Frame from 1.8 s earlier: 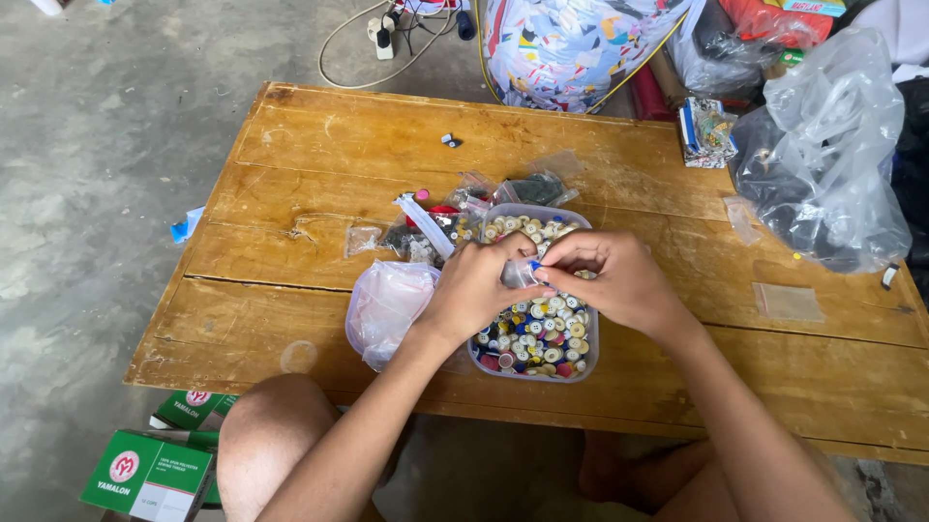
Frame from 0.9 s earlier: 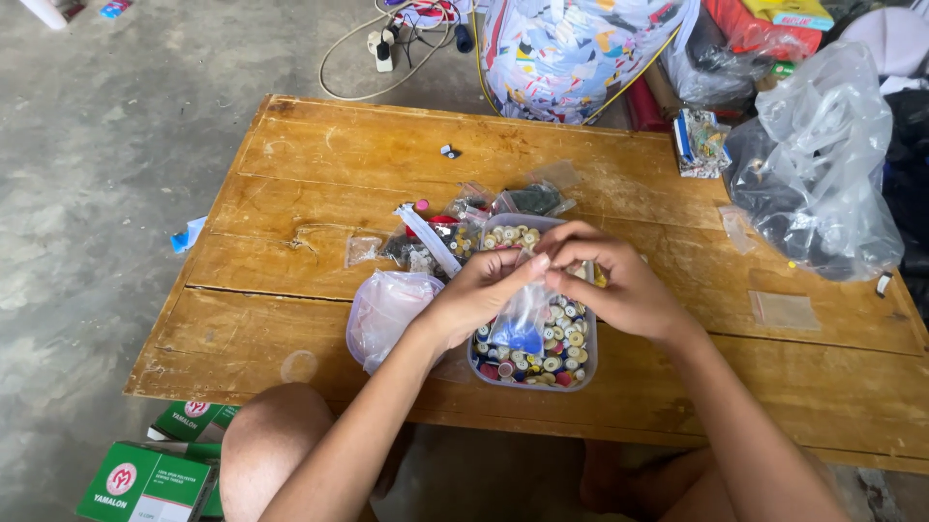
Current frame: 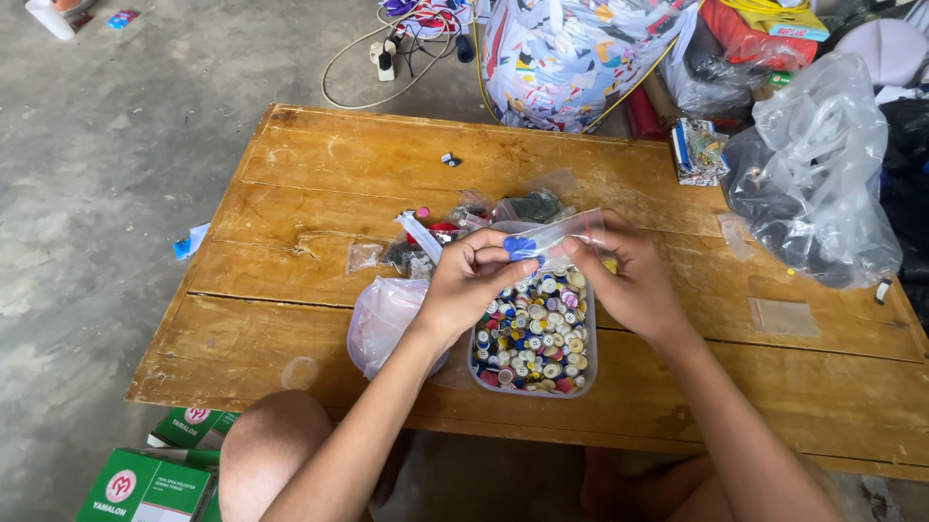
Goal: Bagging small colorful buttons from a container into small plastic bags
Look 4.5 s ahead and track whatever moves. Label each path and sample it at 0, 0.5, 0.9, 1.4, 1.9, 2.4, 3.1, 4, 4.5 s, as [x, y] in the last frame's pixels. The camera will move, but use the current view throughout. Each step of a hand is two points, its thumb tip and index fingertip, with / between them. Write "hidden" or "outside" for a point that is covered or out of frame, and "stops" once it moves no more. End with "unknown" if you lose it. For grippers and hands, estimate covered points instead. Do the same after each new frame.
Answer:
small clear zip bag of blue buttons: [553, 241] [558, 246] [555, 249] [556, 252] [551, 252] [546, 250] [491, 241] [483, 224] [483, 221]
left hand: [536, 265]/[527, 246] [541, 274]/[533, 249] [537, 264]/[534, 247] [539, 268]/[536, 251] [535, 264]/[533, 248] [533, 268]/[526, 251] [472, 201]/[527, 245] [474, 208]/[494, 209] [482, 214]/[492, 212]
right hand: [564, 243]/[555, 244] [563, 254]/[550, 251] [560, 250]/[552, 257] [561, 251]/[551, 257] [553, 261]/[542, 260] [564, 249]/[553, 243] [528, 315]/[514, 314] [494, 365]/[487, 362] [520, 327]/[516, 314]

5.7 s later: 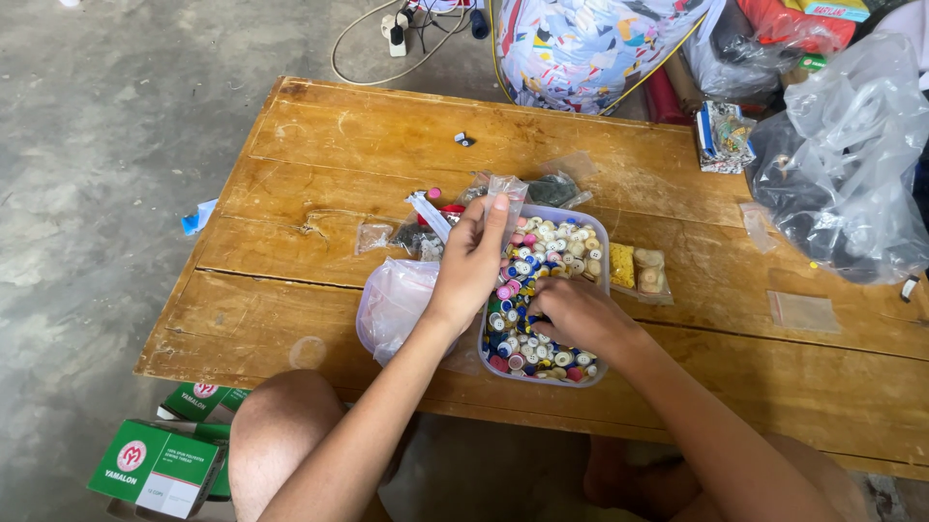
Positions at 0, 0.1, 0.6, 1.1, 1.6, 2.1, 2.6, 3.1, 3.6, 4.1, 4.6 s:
small clear zip bag of blue buttons: [507, 209] [509, 209] [507, 209] [527, 240] [531, 246] [546, 271] [542, 279] [520, 202] [506, 196] [513, 202] [514, 205]
small blue button: hidden hidden hidden [567, 246] [577, 230] [567, 243] hidden hidden hidden hidden hidden
left hand: [502, 197]/[518, 205] [504, 198]/[519, 205] [503, 199]/[518, 207] [565, 238]/[561, 231] [570, 256]/[565, 237] [548, 242]/[572, 271] [553, 235]/[573, 272] [536, 221]/[535, 205] [522, 206]/[529, 204] [520, 199]/[537, 208] [521, 202]/[536, 212]
right hand: [537, 329]/[538, 321] [534, 331]/[538, 322] [536, 325]/[538, 322] [572, 248]/[571, 241] [587, 229]/[584, 223] [577, 247]/[577, 235] [568, 253]/[558, 248] [556, 305]/[545, 307] [550, 326]/[548, 317] [561, 292]/[556, 281] [558, 332]/[561, 325]

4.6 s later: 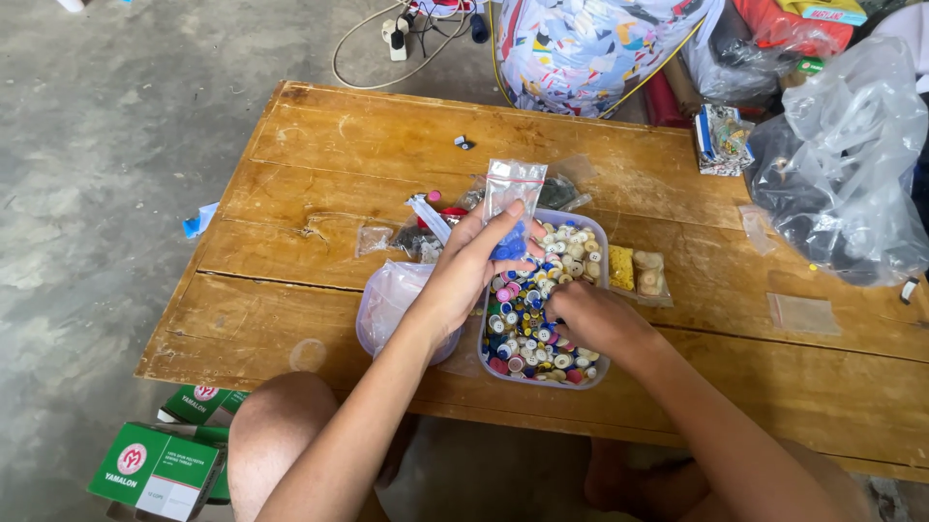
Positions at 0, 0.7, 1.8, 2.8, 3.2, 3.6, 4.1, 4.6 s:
small clear zip bag of blue buttons: [512, 207] [534, 251] [537, 264] [538, 263] [537, 266] [534, 277] [535, 283] [539, 287]
small blue and white button: hidden [589, 246] [571, 259] [566, 255] [567, 258] [562, 269] hidden hidden
left hand: [519, 204]/[535, 215] [556, 233]/[559, 249] [570, 256]/[582, 261] [566, 264]/[576, 251] [566, 266]/[578, 257] [564, 281]/[577, 269] [567, 290]/[579, 276] [566, 297]/[577, 292]
right hand: [557, 334]/[560, 328] [588, 268]/[586, 226] [579, 276]/[574, 256] [581, 264]/[565, 252] [582, 267]/[567, 260] [575, 281]/[569, 270] [575, 293]/[582, 286] [576, 299]/[583, 288]

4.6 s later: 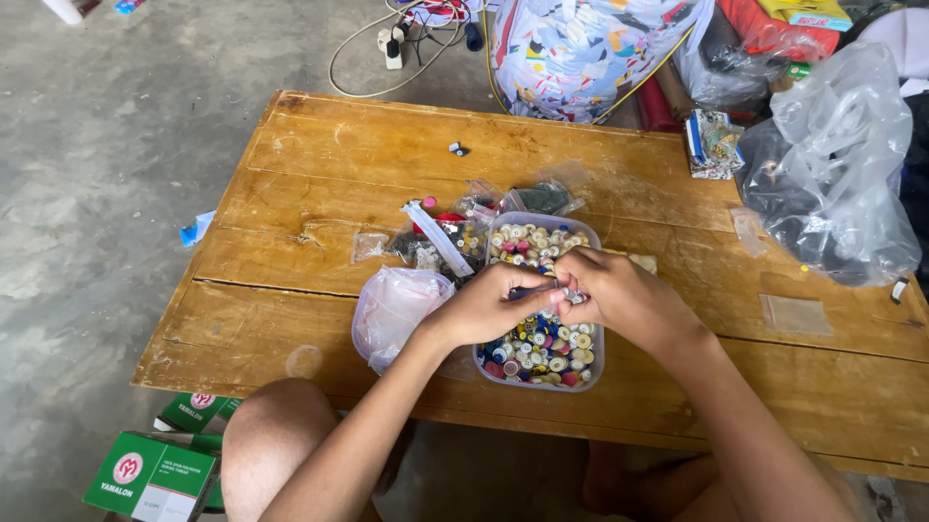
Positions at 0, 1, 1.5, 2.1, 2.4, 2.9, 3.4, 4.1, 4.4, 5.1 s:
small clear zip bag of blue buttons: [531, 290] [512, 254] [506, 273] [499, 275] [502, 271] [506, 276] [486, 250] [492, 249] [497, 264] [498, 271]
left hand: [559, 300]/[569, 295] [550, 245]/[554, 233] [541, 241]/[545, 233] [540, 249]/[539, 234] [547, 250]/[543, 231] [547, 261]/[546, 244] [516, 224]/[503, 220] [512, 228]/[526, 249] [490, 202]/[528, 243] [490, 221]/[518, 229]
right hand: [569, 302]/[575, 290] [565, 247]/[557, 237] [553, 254]/[553, 228] [555, 250]/[545, 241] [556, 247]/[548, 238] [559, 262]/[555, 250] [558, 261]/[568, 257] [594, 245]/[585, 251] [558, 285]/[547, 284] [551, 316]/[552, 313]

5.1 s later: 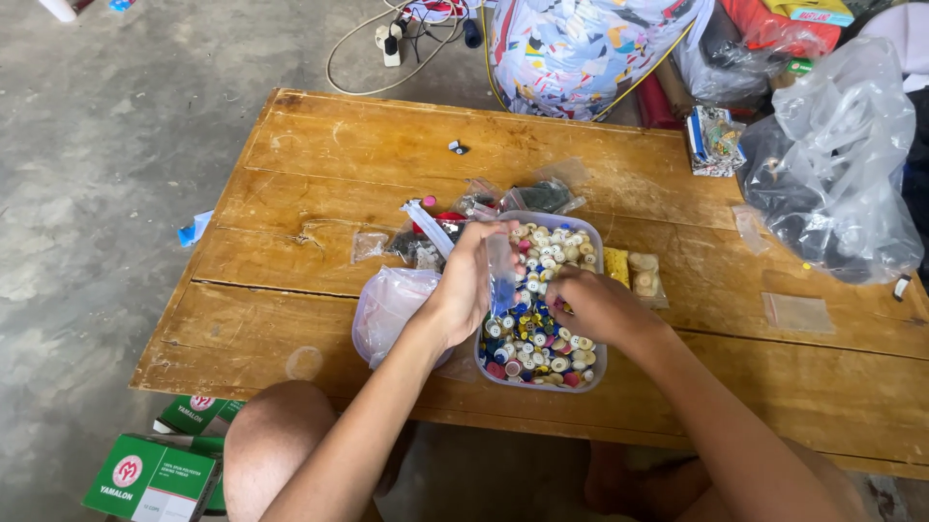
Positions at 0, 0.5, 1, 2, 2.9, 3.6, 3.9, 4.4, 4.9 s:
small clear zip bag of blue buttons: [501, 270] [512, 258] [506, 248] [508, 251] [508, 257] [528, 260] [531, 262] [531, 258] [529, 269]
left hand: [493, 219]/[521, 227] [535, 223]/[535, 201] [506, 207]/[529, 216] [513, 214]/[525, 224] [517, 218]/[526, 220] [556, 268]/[547, 233] [557, 272]/[554, 231] [555, 269]/[552, 230] [540, 226]/[559, 256]
right hand: [553, 315]/[555, 311] [549, 313]/[541, 305] [554, 308]/[550, 308] [527, 314]/[521, 309] [518, 319]/[519, 317] [581, 257]/[568, 245] [566, 255]/[552, 237] [570, 253]/[554, 239] [577, 241]/[558, 227]

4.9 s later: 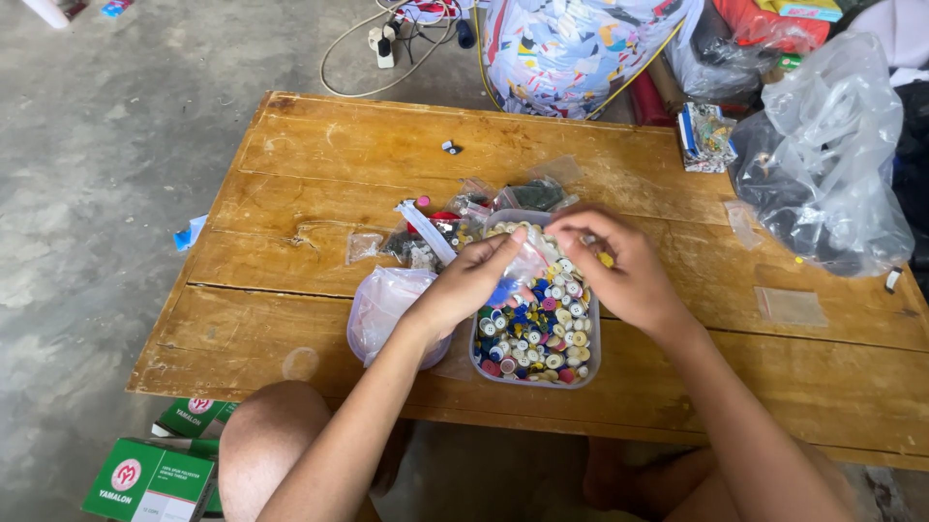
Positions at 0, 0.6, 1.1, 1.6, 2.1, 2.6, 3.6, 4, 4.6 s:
small clear zip bag of blue buttons: [518, 267] [538, 235] [539, 237] [542, 242] [541, 241] [534, 244] [522, 268] [519, 270] [496, 240]
left hand: [528, 224]/[548, 253] [532, 257]/[524, 232] [530, 250]/[521, 228] [533, 253]/[527, 229] [535, 274]/[531, 233] [526, 273]/[524, 238] [523, 288]/[517, 271] [522, 282]/[518, 268] [521, 233]/[512, 234]
right hand: [565, 239]/[547, 225] [554, 255]/[548, 254] [545, 268]/[534, 256] [539, 271]/[531, 260] [543, 273]/[540, 264] [550, 274]/[540, 264] [539, 276]/[528, 281] [539, 271]/[527, 258] [560, 277]/[560, 263]

